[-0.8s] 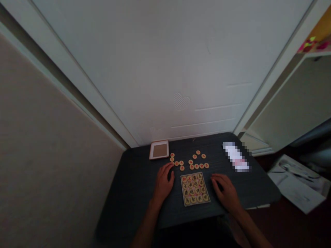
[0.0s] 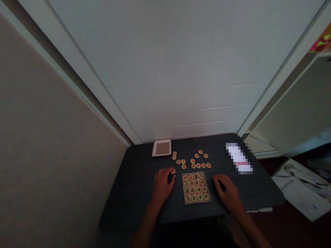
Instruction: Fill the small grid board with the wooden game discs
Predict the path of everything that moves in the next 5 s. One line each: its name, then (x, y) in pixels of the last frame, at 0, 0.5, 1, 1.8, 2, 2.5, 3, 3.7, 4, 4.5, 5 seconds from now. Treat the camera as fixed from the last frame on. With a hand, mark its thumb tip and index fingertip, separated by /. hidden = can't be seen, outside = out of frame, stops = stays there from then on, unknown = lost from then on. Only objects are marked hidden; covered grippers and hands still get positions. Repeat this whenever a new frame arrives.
round wooden game disc: (173, 172) (174, 176) (175, 179) (178, 184) (185, 185) stops
left hand: (173, 176)/(174, 170) (173, 183)/(174, 176) (174, 183)/(175, 176) (178, 187)/(179, 183) (185, 190)/(185, 186) (188, 191)/(187, 185) (187, 188)/(187, 185) (182, 181)/(183, 177) (176, 169)/(178, 164) stops

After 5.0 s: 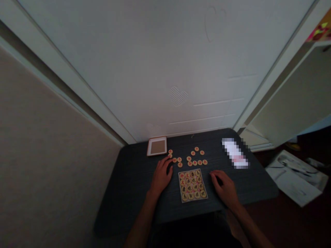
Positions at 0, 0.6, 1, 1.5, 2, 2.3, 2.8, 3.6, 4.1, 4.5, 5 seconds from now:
round wooden game disc: (193, 153) (193, 153) (192, 154) (193, 153) (207, 155) (213, 162) (214, 162) (215, 162) (195, 175) stops
right hand: (213, 177)/(210, 175) (207, 166)/(204, 162) (194, 154)/(192, 155) (194, 156)/(192, 156) (207, 158)/(205, 155) (214, 166)/(213, 163) (214, 167)/(212, 162) (215, 167)/(214, 161) (195, 180)/(193, 177) (196, 183)/(192, 177) (209, 180)/(205, 175)

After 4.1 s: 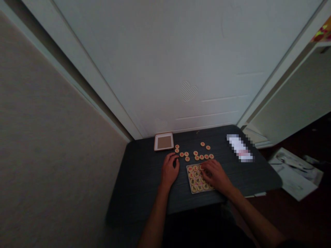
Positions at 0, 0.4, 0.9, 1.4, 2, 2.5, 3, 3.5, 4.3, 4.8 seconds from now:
round wooden game disc: (182, 154) (182, 154) (182, 154) (180, 158) (182, 177) (190, 184) (195, 183) (193, 182) stops
left hand: (177, 160)/(179, 157) (177, 160)/(179, 157) (177, 160)/(179, 156) (180, 165)/(182, 159) (183, 180)/(185, 178) (191, 187)/(191, 186) (197, 186)/(196, 184) (189, 185)/(190, 182) (191, 186)/(194, 181) (190, 186)/(194, 181)
right hand: (203, 172)/(201, 169) (204, 174)/(200, 169) (216, 171)/(212, 167) (219, 168)/(216, 162) (219, 168)/(216, 164) (221, 167)/(217, 164) (222, 167)/(218, 164) (201, 193)/(196, 188) (200, 189)/(194, 183) (208, 179)/(204, 175)

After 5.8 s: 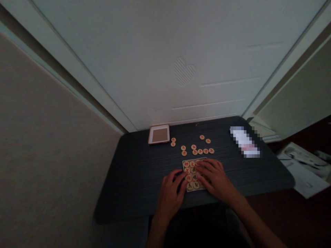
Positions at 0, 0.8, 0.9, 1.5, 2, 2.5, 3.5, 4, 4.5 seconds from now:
round wooden game disc: (201, 152) (201, 152) (201, 152) (201, 152) (201, 152) (201, 152) (200, 151) (200, 150) (205, 141)
left hand: (184, 182)/(187, 173) (183, 181)/(186, 172) (183, 181)/(185, 172) (182, 181)/(184, 172) (179, 155)/(184, 150) (181, 157)/(185, 153) (178, 155)/(180, 153) stops
right hand: (199, 177)/(194, 167) (197, 177)/(192, 168) (196, 176)/(192, 168) (206, 172)/(202, 165) (221, 165)/(217, 159) (220, 163)/(217, 158) (200, 153)/(198, 152) (200, 151)/(198, 150) (206, 144)/(204, 140)

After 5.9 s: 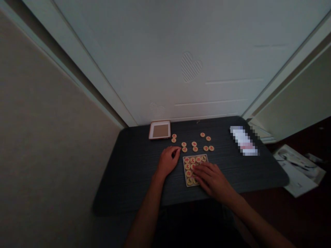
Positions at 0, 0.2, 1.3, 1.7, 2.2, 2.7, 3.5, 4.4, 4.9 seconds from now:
round wooden game disc: (174, 140) (174, 140) (174, 140) (174, 140) (174, 140) (174, 141) (176, 150) (183, 150) (204, 157)
left hand: (179, 151)/(181, 151) (179, 151)/(182, 151) (179, 151)/(182, 151) (179, 151)/(181, 151) (176, 148)/(178, 139) (176, 149)/(177, 142) (179, 154)/(177, 150) (186, 154)/(186, 149) (206, 162)/(208, 156)
right hand: (198, 180)/(191, 172) (198, 180)/(191, 171) (216, 162)/(213, 156) (216, 160)/(214, 156) stops

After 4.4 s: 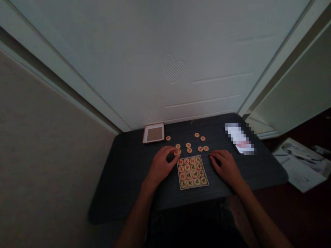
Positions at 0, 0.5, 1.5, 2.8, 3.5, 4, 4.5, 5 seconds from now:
round wooden game disc: (176, 152) (198, 158) stops
round wooden game disc: (178, 146) (178, 146) (178, 146) (178, 146) (177, 144) (176, 144) (175, 153) (189, 171)
left hand: (178, 156)/(178, 151) (200, 163)/(201, 157) (177, 160)/(179, 157) (175, 147)/(181, 146) (178, 147)/(180, 145) (177, 147)/(176, 141) (176, 156)/(175, 153) (190, 176)/(189, 171)
right hand: (212, 159)/(209, 156) (212, 159)/(209, 155) (197, 173)/(192, 163) (212, 160)/(209, 156) (212, 160)/(209, 158) (212, 160)/(209, 159) (212, 160)/(210, 159) (190, 176)/(188, 170)

